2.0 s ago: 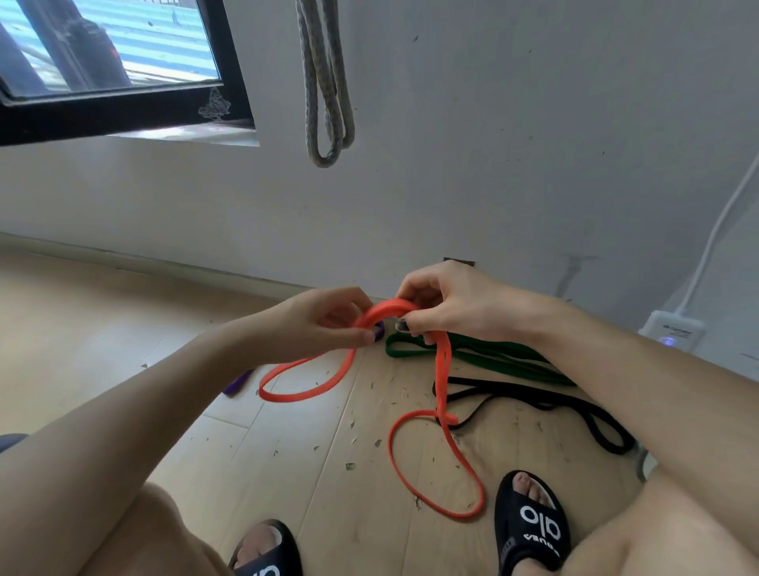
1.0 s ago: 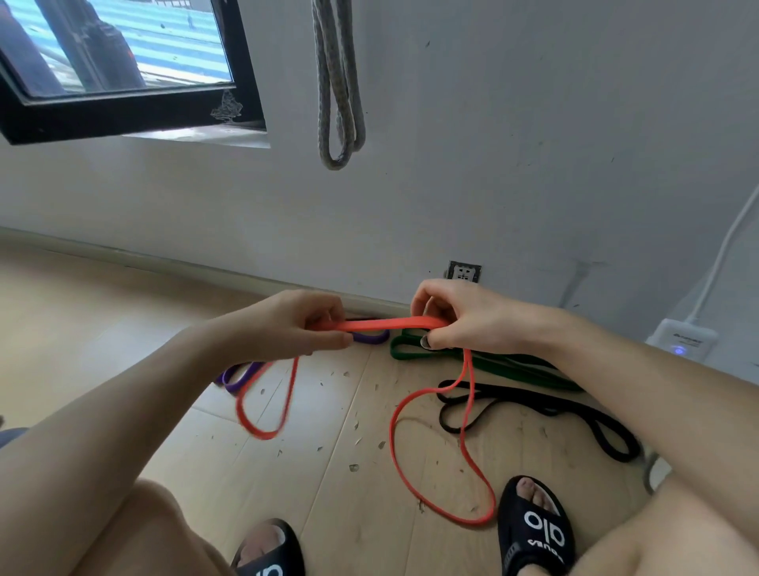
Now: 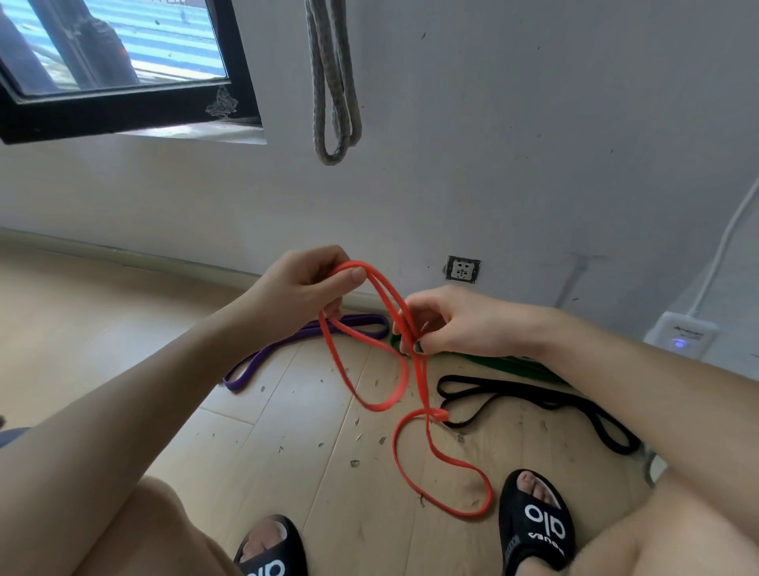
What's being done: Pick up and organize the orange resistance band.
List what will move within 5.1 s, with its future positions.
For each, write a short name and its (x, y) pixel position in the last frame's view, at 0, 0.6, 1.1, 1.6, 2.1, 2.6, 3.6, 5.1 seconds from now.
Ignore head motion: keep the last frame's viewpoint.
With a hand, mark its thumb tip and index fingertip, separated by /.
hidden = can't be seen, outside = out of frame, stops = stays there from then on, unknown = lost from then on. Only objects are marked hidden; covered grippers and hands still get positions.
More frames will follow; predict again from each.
orange resistance band: (397, 309) (398, 298) (393, 304) (393, 310) (401, 305) (392, 291) (398, 285) (399, 310)
left hand: (364, 272)/(351, 289) (342, 263)/(338, 278) (319, 353)/(312, 365) (398, 329)/(389, 331) (380, 318)/(370, 328) (366, 320)/(364, 333) (410, 320)/(419, 307) (438, 319)/(438, 308)
right hand: (419, 345)/(400, 334) (419, 336)/(413, 326) (429, 307)/(415, 301) (388, 316)/(378, 294) (429, 316)/(418, 303) (414, 294)/(408, 276) (409, 281)/(405, 269) (401, 272)/(400, 245)

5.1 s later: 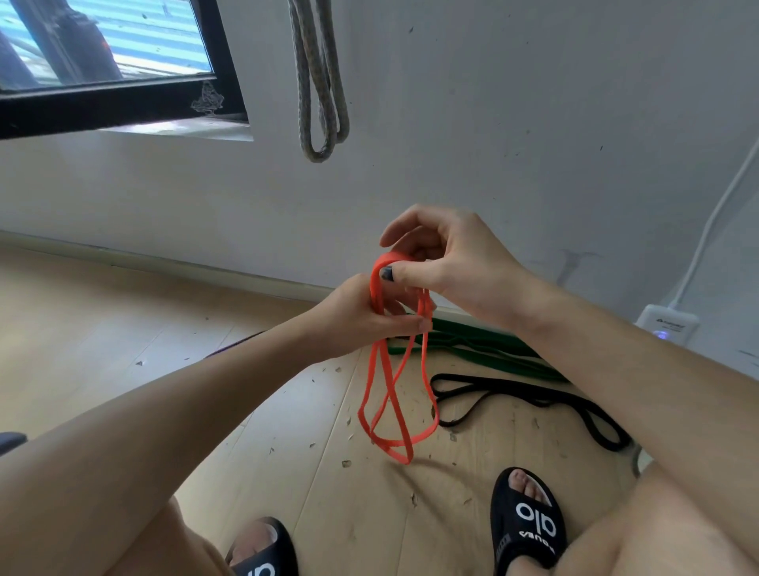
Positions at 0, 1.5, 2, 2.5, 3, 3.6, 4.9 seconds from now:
orange resistance band: (385, 311) (370, 318) (365, 321) (373, 335) (398, 307) (404, 306) (422, 280)
left hand: (425, 319)/(426, 308) (393, 298)/(389, 298) (391, 302)/(387, 304) (404, 313)/(407, 308) (408, 323)/(405, 312) (394, 332)/(404, 321) (410, 348)/(406, 350)
right hand: (386, 272)/(384, 245) (440, 254)/(434, 253) (433, 283)/(426, 275) (380, 264)/(384, 295) (393, 261)/(399, 277) (410, 243)/(423, 261) (436, 229)/(453, 243)

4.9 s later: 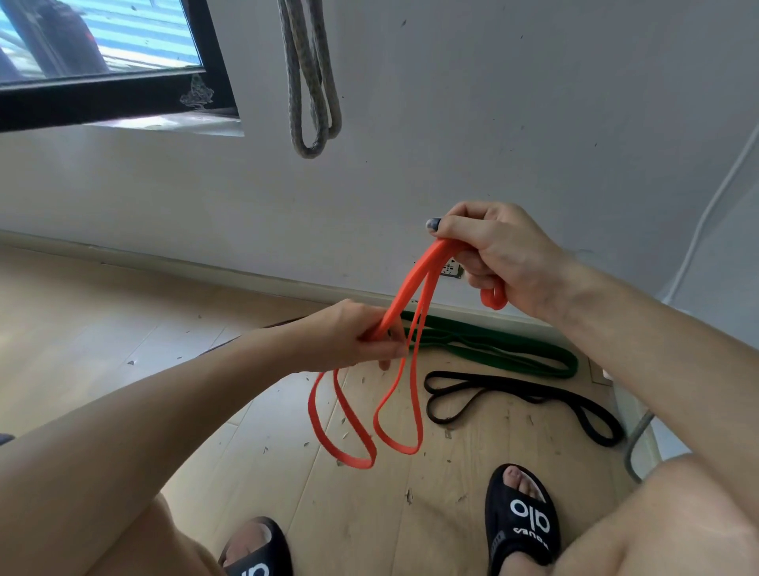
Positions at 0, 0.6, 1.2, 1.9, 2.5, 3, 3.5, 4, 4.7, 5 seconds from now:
orange resistance band: (415, 279) (414, 273) (421, 273) (428, 282) (399, 314) (393, 323) (397, 317) (413, 309) (424, 290) (426, 286)
left hand: (403, 347)/(399, 349) (408, 356)/(412, 335) (439, 357)/(428, 356) (384, 344)/(382, 339) (354, 322)/(348, 321) (389, 332)/(387, 327) (380, 341)/(375, 332) (380, 344)/(375, 336) (384, 325)/(365, 327) (393, 356)/(392, 353)
right hand: (429, 227)/(445, 242) (426, 225)/(441, 240) (426, 215)/(438, 230) (505, 201)/(511, 211) (488, 306)/(500, 328) (419, 324)/(392, 306) (399, 331)/(395, 332) (417, 313)/(428, 321) (422, 296)/(430, 310) (422, 292)/(424, 306)

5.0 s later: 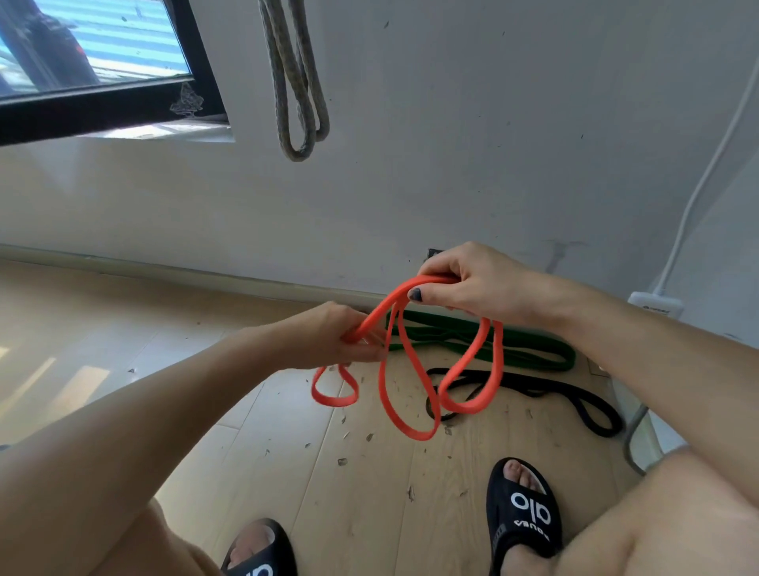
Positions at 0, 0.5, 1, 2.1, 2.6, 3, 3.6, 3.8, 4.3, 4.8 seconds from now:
orange resistance band: (415, 283) (416, 278) (415, 273) (416, 269) (415, 267) (418, 262) (427, 251) (428, 237) (427, 183) (436, 82)
left hand: (385, 353)/(385, 350) (385, 342)/(392, 333) (396, 342)/(395, 341) (400, 344)/(397, 343) (413, 346)/(405, 342) (412, 338)/(405, 337) (390, 320)/(383, 320) (389, 303)/(393, 298) (380, 263)/(384, 260) (365, 122)/(380, 140)
right hand: (410, 289)/(413, 303) (411, 286)/(416, 299) (410, 280)/(415, 294) (415, 275)/(418, 288) (414, 273)/(415, 285) (416, 268)/(418, 279) (436, 250)/(434, 266) (442, 236)/(438, 252) (443, 181)/(437, 201) (476, 78)/(476, 110)

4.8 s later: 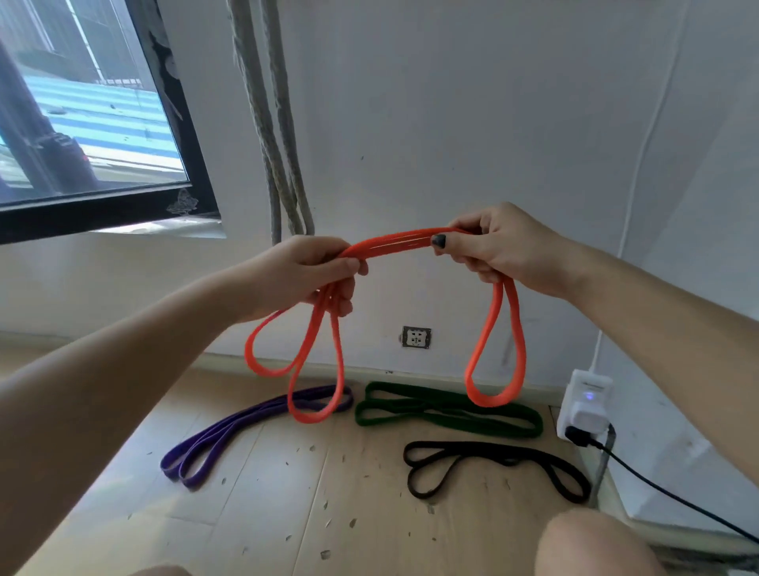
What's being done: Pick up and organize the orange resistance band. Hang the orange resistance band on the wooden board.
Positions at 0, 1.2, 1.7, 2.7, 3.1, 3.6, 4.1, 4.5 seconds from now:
orange resistance band: (406, 240) outside outside outside outside outside outside outside
left hand: (353, 266)/(364, 277) outside outside outside outside outside outside outside
right hand: (435, 241)/(436, 259) outside outside outside outside outside outside outside

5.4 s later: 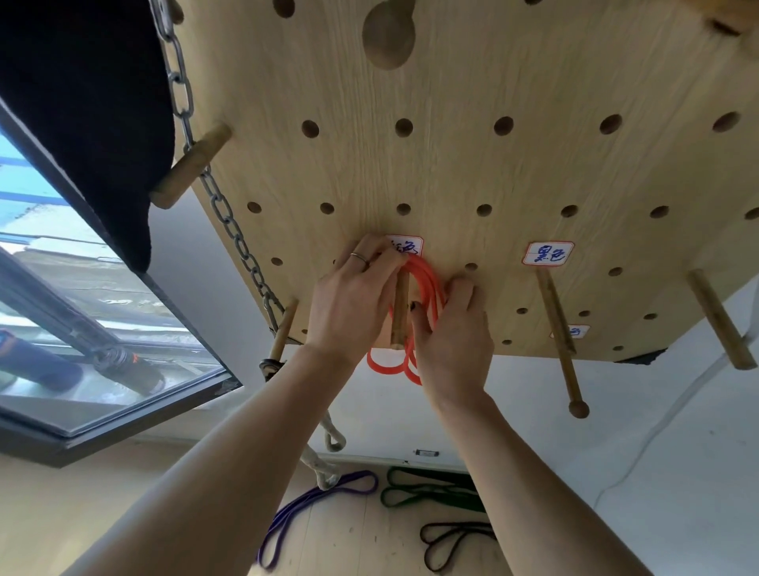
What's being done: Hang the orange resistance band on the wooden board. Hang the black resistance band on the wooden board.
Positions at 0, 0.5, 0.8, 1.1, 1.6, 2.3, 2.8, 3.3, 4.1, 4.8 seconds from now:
orange resistance band: (415, 264) (413, 263) (408, 264) (409, 264) (409, 265) (406, 260) (406, 258) (405, 257) (377, 311) hidden
left hand: (390, 263)/(395, 259) (391, 255)/(394, 247) (392, 260)/(394, 253) (390, 263)/(393, 256) (388, 268)/(387, 261) (393, 300)/(369, 290) (373, 306)/(370, 284) (402, 307)/(365, 282) (439, 542)/(436, 515) (448, 560)/(441, 522)
right hand: (413, 298)/(449, 288) (427, 280)/(445, 275) (414, 268)/(419, 256) (420, 267)/(421, 265) (423, 268)/(429, 263) (412, 311)/(447, 300) (418, 318)/(447, 313) (400, 329)/(447, 315) (484, 544)/(485, 529) (475, 543)/(465, 516)

